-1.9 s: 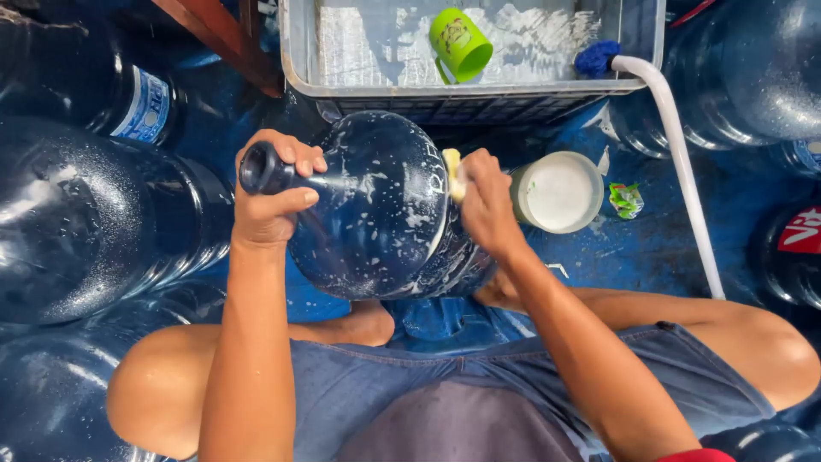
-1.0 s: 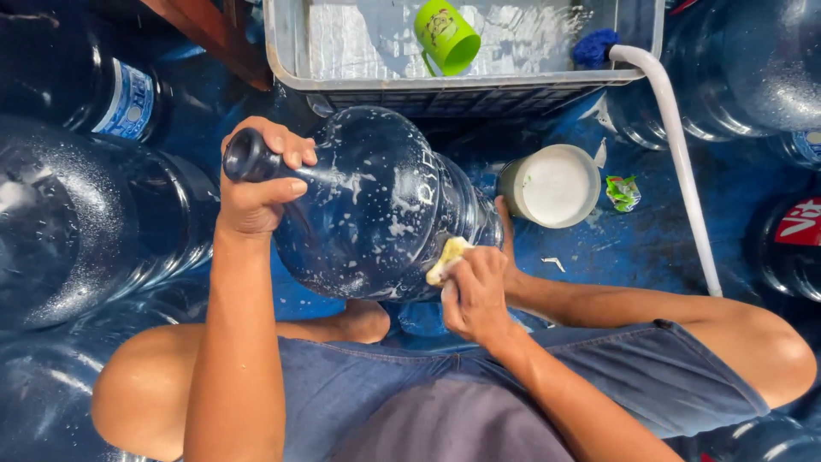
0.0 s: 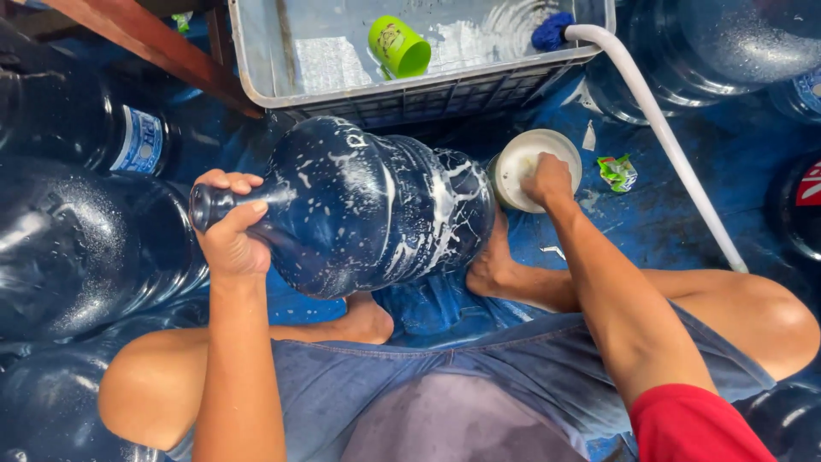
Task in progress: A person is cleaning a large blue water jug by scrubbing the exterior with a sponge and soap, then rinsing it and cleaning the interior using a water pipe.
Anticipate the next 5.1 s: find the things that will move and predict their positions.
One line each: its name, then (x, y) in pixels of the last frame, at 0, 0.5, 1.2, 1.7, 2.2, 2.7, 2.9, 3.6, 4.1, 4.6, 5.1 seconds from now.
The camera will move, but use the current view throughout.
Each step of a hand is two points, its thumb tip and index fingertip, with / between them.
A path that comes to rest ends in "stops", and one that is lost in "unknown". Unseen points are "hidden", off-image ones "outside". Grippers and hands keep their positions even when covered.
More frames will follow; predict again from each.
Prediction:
large blue water jug: (359, 209) (348, 208) (342, 209) (342, 212) (338, 228) (336, 226) (337, 202) (330, 210) (333, 213) (331, 209) (331, 216)
yellow sponge: (452, 193) (435, 203) (428, 233) (448, 215) (449, 215) (451, 198) (440, 210) (415, 157) (442, 175) (418, 236) (393, 173)
left hand: (271, 204)/(225, 187) (222, 181)/(176, 172) (219, 181)/(185, 189) (224, 192)/(188, 188) (222, 175)/(195, 186) (242, 203)/(200, 190) (246, 208)/(199, 178) (225, 178)/(188, 180) (249, 181)/(207, 173) (229, 179)/(191, 175) (240, 184)/(202, 177)
right hand: (527, 182)/(535, 166) (450, 229)/(432, 207) (429, 250)/(429, 244) (446, 232)/(453, 225) (458, 230)/(449, 220) (460, 211)/(449, 200) (443, 228)/(441, 218) (423, 162)/(414, 159) (449, 176)/(445, 173) (415, 257)/(417, 235) (397, 181)/(395, 176)

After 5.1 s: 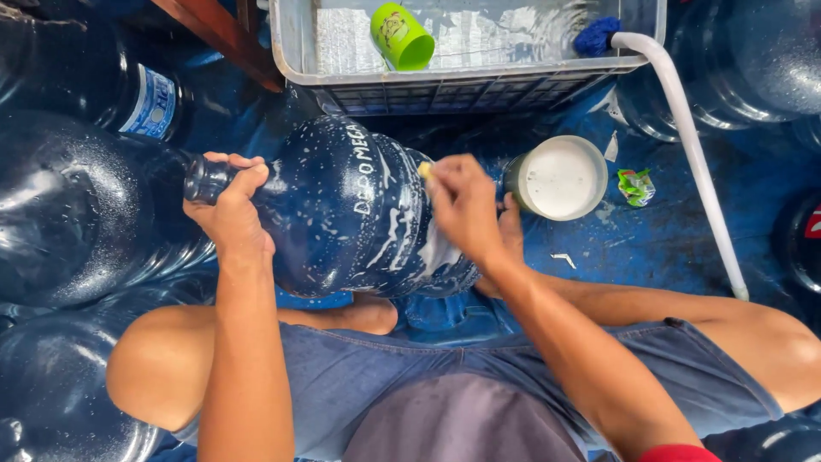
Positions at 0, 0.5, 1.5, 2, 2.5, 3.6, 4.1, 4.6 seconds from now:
large blue water jug: (359, 209) (361, 213) (359, 196) (374, 207) (352, 214) (366, 180) (349, 201) (353, 198)
yellow sponge: (427, 172) (426, 161) (460, 171) (450, 161) (456, 210) (478, 144) (454, 158) (484, 207)
left hand: (270, 168)/(231, 158) (283, 170)/(243, 162) (274, 176)/(232, 162) (289, 179)/(248, 148) (252, 166)/(216, 158) (291, 195)/(238, 172) (253, 164)/(213, 164) (233, 168)/(199, 174)
right hand: (431, 180)/(429, 175) (434, 163)/(421, 157) (471, 192)/(459, 166) (454, 171)/(436, 161) (466, 238)/(457, 212) (477, 166)/(485, 137) (457, 203)/(451, 169) (475, 246)/(470, 217)

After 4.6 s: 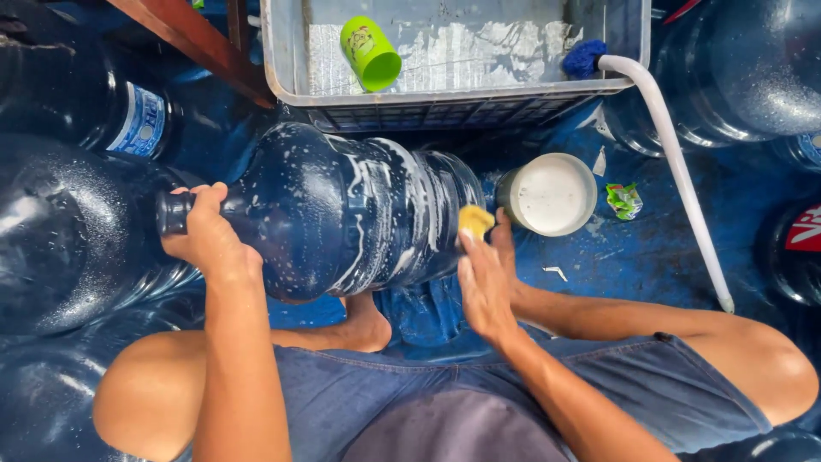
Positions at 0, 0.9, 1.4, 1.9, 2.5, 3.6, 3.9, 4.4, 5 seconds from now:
large blue water jug: (344, 213) (360, 238) (359, 224) (361, 238) (366, 250) (485, 221) (453, 240) (466, 254) (487, 241)
yellow sponge: (475, 222) hidden hidden (427, 199) (473, 215) (611, 163) (569, 165) hidden hidden
left hand: (222, 185)/(187, 191) (300, 205)/(258, 181) (281, 181)/(242, 169) (300, 192)/(262, 177) (316, 210)/(275, 193) (367, 214)/(368, 218) (358, 206)/(326, 140) (392, 205)/(400, 157) (389, 190)/(401, 150)
right hand: (466, 261)/(461, 232) (446, 199)/(428, 198) (459, 216)/(446, 191) (426, 213)/(433, 180) (482, 224)/(466, 204) (586, 147)/(579, 131) (589, 171)/(561, 149) (483, 250)/(480, 172) (448, 344)/(421, 232)

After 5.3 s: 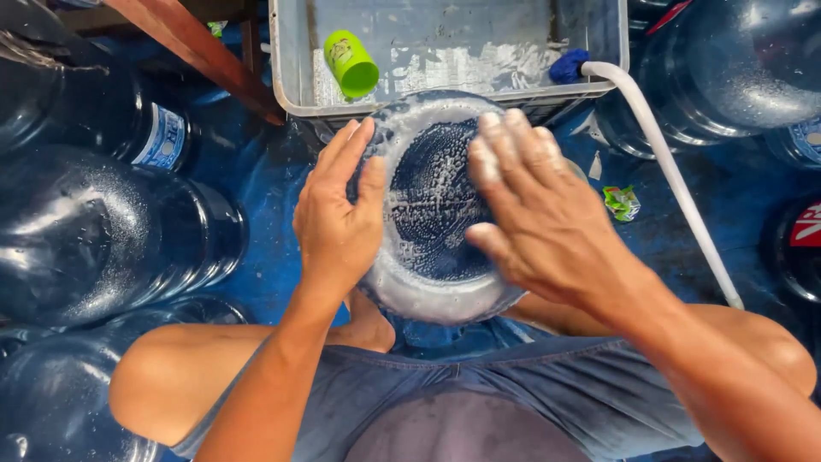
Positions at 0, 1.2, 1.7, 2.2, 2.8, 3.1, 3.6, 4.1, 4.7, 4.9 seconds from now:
large blue water jug: (439, 208) (418, 175) (436, 250) (462, 232) (432, 222) (421, 189) (407, 148) (400, 148) (385, 215) (362, 211)
yellow sponge: hidden (531, 199) hidden hidden (492, 122) (494, 267) (421, 252) (480, 226) (464, 250) (458, 258)
left hand: (377, 161)/(373, 122) (358, 141)/(328, 93) (425, 196)/(369, 61) (421, 234)/(356, 184) (365, 190)/(315, 144) (348, 147)/(319, 112) (325, 140)/(286, 113) (317, 154)/(272, 122) (341, 145)/(342, 93) (376, 130)/(374, 84)
right hand: (464, 231)/(471, 142) (489, 256)/(520, 197) (410, 136)/(416, 122) (444, 121)/(452, 117) (485, 151)/(480, 97) (456, 293)/(497, 262) (387, 299)/(399, 256) (439, 275)/(483, 216) (500, 134)/(428, 124) (472, 115)/(447, 108)

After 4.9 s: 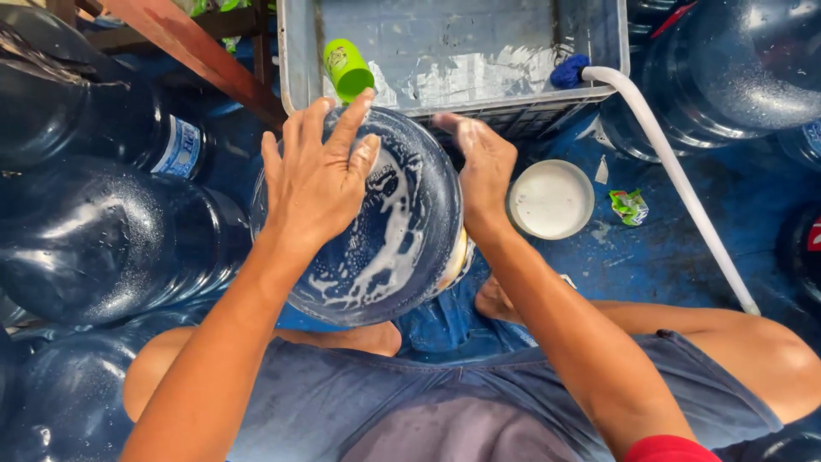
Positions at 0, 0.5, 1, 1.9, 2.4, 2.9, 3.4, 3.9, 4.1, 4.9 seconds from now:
large blue water jug: (359, 216) (358, 205) (386, 257) (352, 224) (357, 224) (352, 230) (371, 247) (363, 216) (362, 228) (334, 245)
yellow sponge: (454, 261) (455, 219) (451, 206) (445, 189) (424, 166) (449, 193) (464, 220) (479, 246) (541, 195) (538, 209)
left hand: (371, 139)/(369, 96) (372, 132)/(374, 89) (448, 271)/(480, 211) (373, 188)/(382, 142) (369, 172)/(373, 131) (359, 196)/(369, 152) (426, 265)/(445, 211) (331, 120)/(317, 115) (318, 139)/(296, 147) (271, 181)/(272, 172)
right hand: (463, 123)/(440, 118) (459, 242)/(461, 180) (333, 145)/(326, 154) (448, 198)/(438, 174) (429, 178)/(412, 164) (447, 203)/(433, 189) (403, 193)/(389, 187) (496, 247)/(505, 227) (533, 208)/(543, 195) (335, 70)/(306, 50)

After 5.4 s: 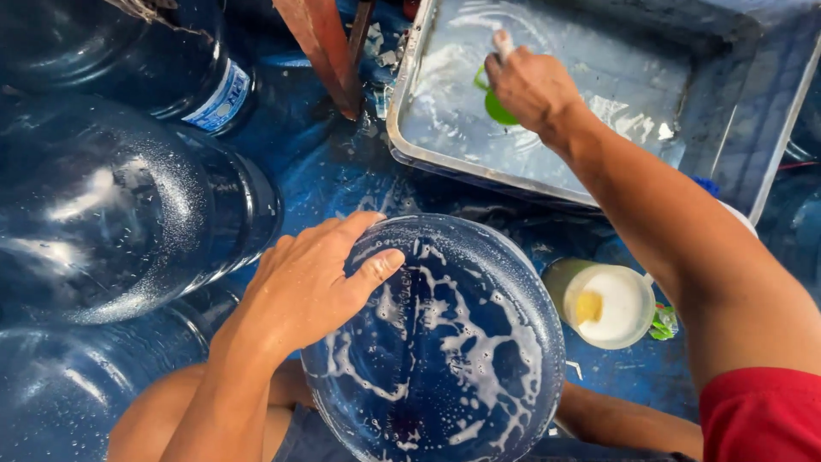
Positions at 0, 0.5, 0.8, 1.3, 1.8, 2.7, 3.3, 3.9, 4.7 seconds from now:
large blue water jug: (431, 341) (468, 342) (484, 341) (489, 373) (510, 370) (483, 348) (480, 324) (476, 308) (515, 338)
green plastic mug: (503, 92) (593, 100) (575, 90) (560, 155) (683, 256) (689, 295) (698, 301) (763, 234) (534, 140)
left hand: (395, 251)/(377, 215) (424, 254)/(418, 206) (431, 257)/(385, 269) (467, 287)/(449, 239) (483, 303)/(466, 226) (423, 283)/(441, 217) (403, 267)/(420, 205) (389, 257)/(400, 196) (441, 282)/(432, 215)
right hand: (515, 78)/(507, 68) (611, 89)/(607, 67) (574, 118)/(596, 99) (584, 159)/(585, 183) (715, 305)/(730, 324) (702, 367)/(759, 404) (696, 391)/(765, 424) (741, 319)/(788, 339) (549, 148)/(561, 161)

